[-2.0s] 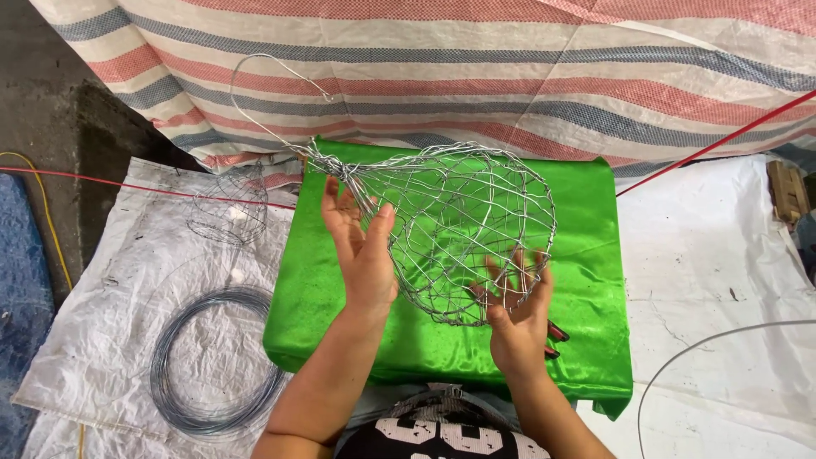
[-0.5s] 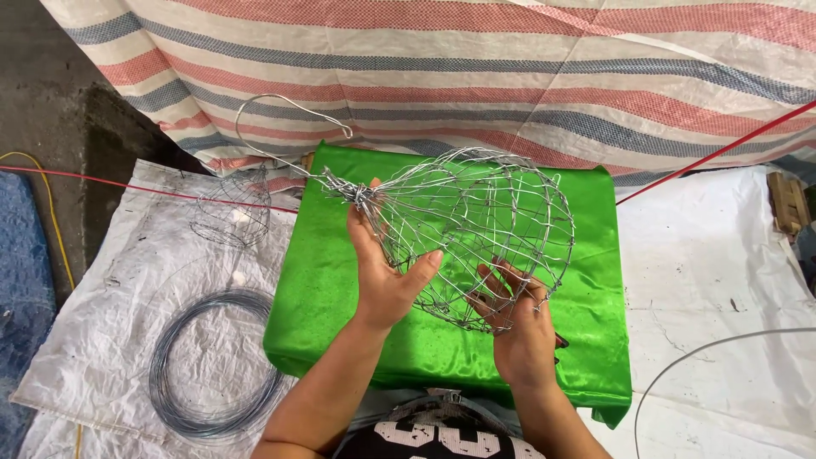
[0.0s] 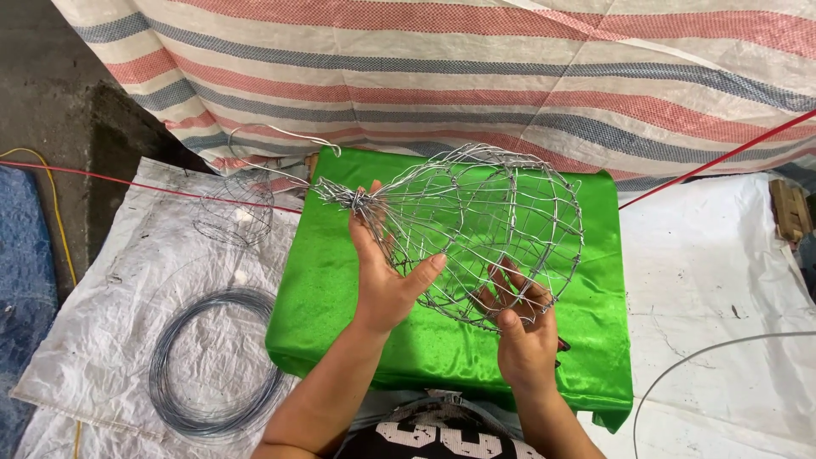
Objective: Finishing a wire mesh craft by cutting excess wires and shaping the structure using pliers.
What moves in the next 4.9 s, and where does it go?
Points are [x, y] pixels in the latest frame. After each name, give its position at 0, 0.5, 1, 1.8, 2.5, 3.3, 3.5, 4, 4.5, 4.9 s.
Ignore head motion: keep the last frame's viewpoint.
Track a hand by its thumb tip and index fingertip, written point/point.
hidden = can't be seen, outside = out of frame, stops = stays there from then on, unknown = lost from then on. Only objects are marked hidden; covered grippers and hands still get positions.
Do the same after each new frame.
wire mesh basket with hook: [482, 233] [487, 229] [483, 231] [490, 234] [465, 243] [438, 252] stops
left hand: [439, 259]/[372, 191] [441, 263]/[364, 195] [445, 261]/[367, 198] [448, 272]/[375, 203] [432, 267]/[370, 219] [415, 250]/[342, 216] [407, 248]/[391, 240] [409, 249]/[408, 252] [413, 255]/[413, 250] [419, 253]/[411, 255]
right hand: [505, 319]/[518, 279] [529, 326]/[536, 280] [513, 316]/[531, 280] [537, 310]/[528, 279] [502, 312]/[514, 291] [463, 302]/[490, 260] [459, 302]/[485, 271] [466, 297]/[483, 282] [468, 299]/[484, 286] [465, 301]/[488, 295]

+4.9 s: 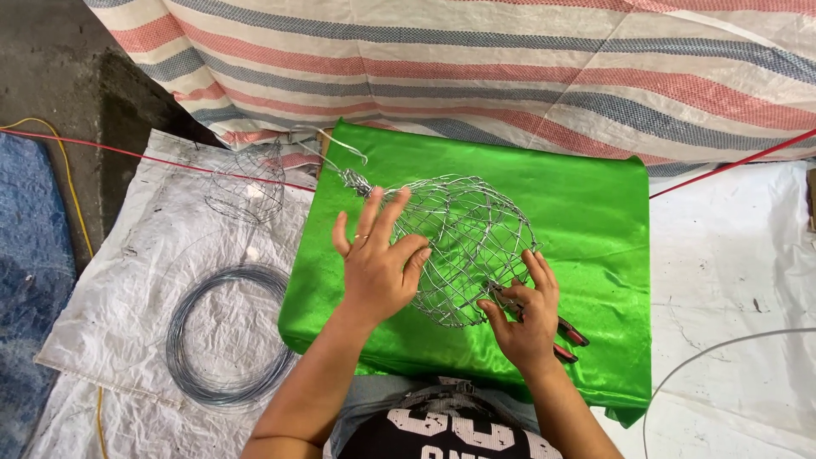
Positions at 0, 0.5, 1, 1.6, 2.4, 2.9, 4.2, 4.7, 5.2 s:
wire mesh basket with hook: [456, 246] [459, 244] [454, 245] [458, 249] [494, 269] [509, 275] [478, 254] [493, 251] [497, 251]
red-and-black handled pliers: [533, 315] [533, 315] [533, 315] [536, 316] [541, 347] [548, 334] [527, 342] [567, 314] [558, 320]
left hand: [432, 246]/[423, 247] [438, 244]/[419, 237] [422, 242]/[424, 238] [429, 255]/[430, 255] [472, 278]/[464, 276] [485, 285]/[485, 282] [459, 277]/[484, 251] [477, 274]/[505, 248] [476, 269]/[507, 253]
right hand: [479, 296]/[504, 290] [483, 291]/[495, 288] [538, 317]/[558, 302] [534, 339]/[548, 329] [540, 375]/[528, 340] [547, 347]/[556, 311] [520, 368]/[513, 333] [564, 336]/[568, 295] [552, 334]/[547, 298]

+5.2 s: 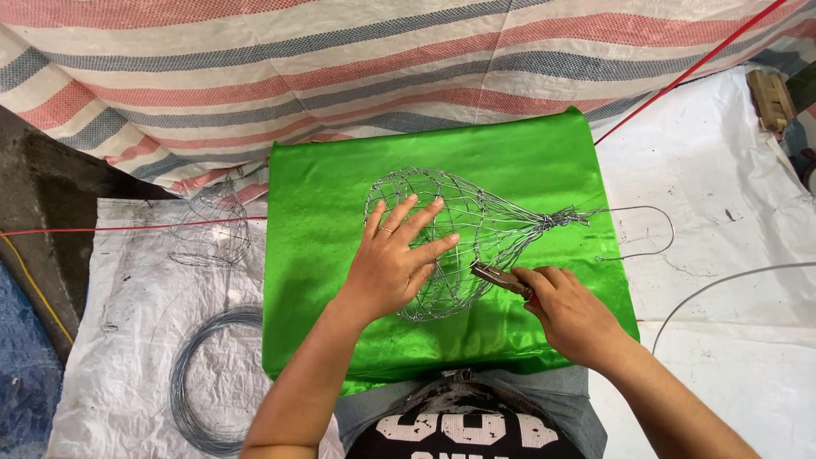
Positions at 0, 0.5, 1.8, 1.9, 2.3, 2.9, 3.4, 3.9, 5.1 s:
wire mesh basket with hook: [449, 238] [448, 239] [439, 240] [440, 241] [443, 243] [441, 246] [441, 247] [439, 248] [419, 245]
red-and-black handled pliers: [524, 291] [527, 295] [503, 328] [502, 323] [499, 319] [500, 319] [497, 322] [495, 324] [505, 330]
left hand: [433, 261]/[459, 238] [433, 260]/[458, 240] [432, 261]/[447, 229] [436, 262]/[450, 231] [441, 269]/[456, 236] [444, 272]/[457, 240] [446, 273]/[458, 243] [448, 274]/[458, 244] [422, 269]/[426, 237]
right hand: [527, 304]/[516, 269] [519, 312]/[523, 283] [500, 349]/[485, 332] [499, 342]/[481, 326] [491, 332]/[478, 319] [491, 333]/[478, 325] [487, 340]/[474, 326] [488, 340]/[472, 320] [497, 351]/[478, 315]

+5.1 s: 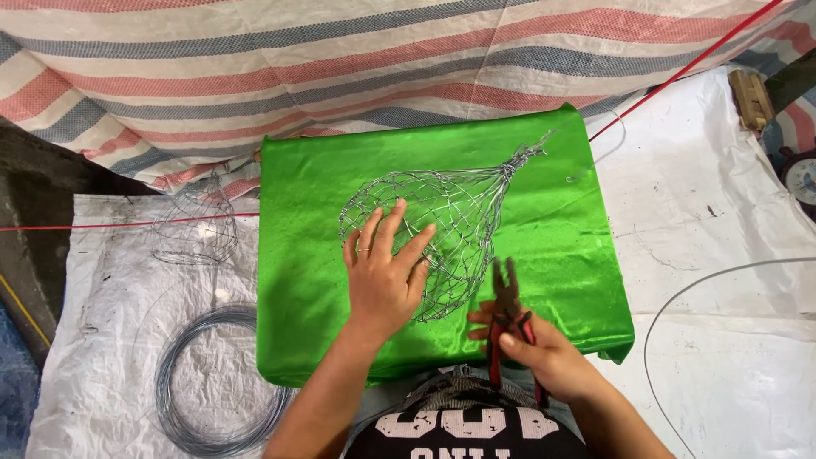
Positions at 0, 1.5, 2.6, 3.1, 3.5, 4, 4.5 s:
wire mesh basket with hook: [423, 236] [412, 239] [412, 239] [406, 222] [403, 221] [403, 231] [405, 230]
red-and-black handled pliers: [509, 319] [501, 257] [487, 259] [505, 298] [480, 308] [472, 306] [465, 306]
left hand: [426, 259]/[431, 227] [274, 423]/[266, 397] [430, 306]/[410, 295] [418, 257]/[403, 228] [411, 252]/[401, 234] [424, 260]/[401, 271] [425, 261]/[400, 273]
right hand: [501, 339]/[481, 306] [504, 263]/[475, 224] [488, 270]/[459, 236] [496, 318]/[476, 282] [472, 328]/[449, 304] [470, 326]/[445, 299] [464, 323]/[442, 299]

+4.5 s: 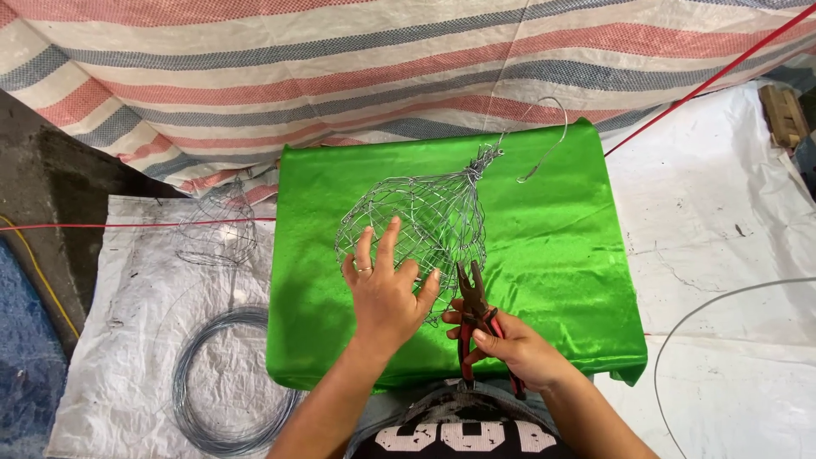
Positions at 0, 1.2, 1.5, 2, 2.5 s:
wire mesh basket with hook: [416, 240] [421, 241] [422, 235] [432, 219] [433, 204]
left hand: [437, 271]/[412, 282] [420, 282]/[417, 281] [425, 276]/[417, 272] [440, 256]/[430, 249] [423, 241]/[412, 218]
right hand: [475, 335]/[454, 310] [473, 341]/[451, 313] [475, 342]/[453, 314] [472, 351]/[448, 325] [479, 352]/[455, 326]

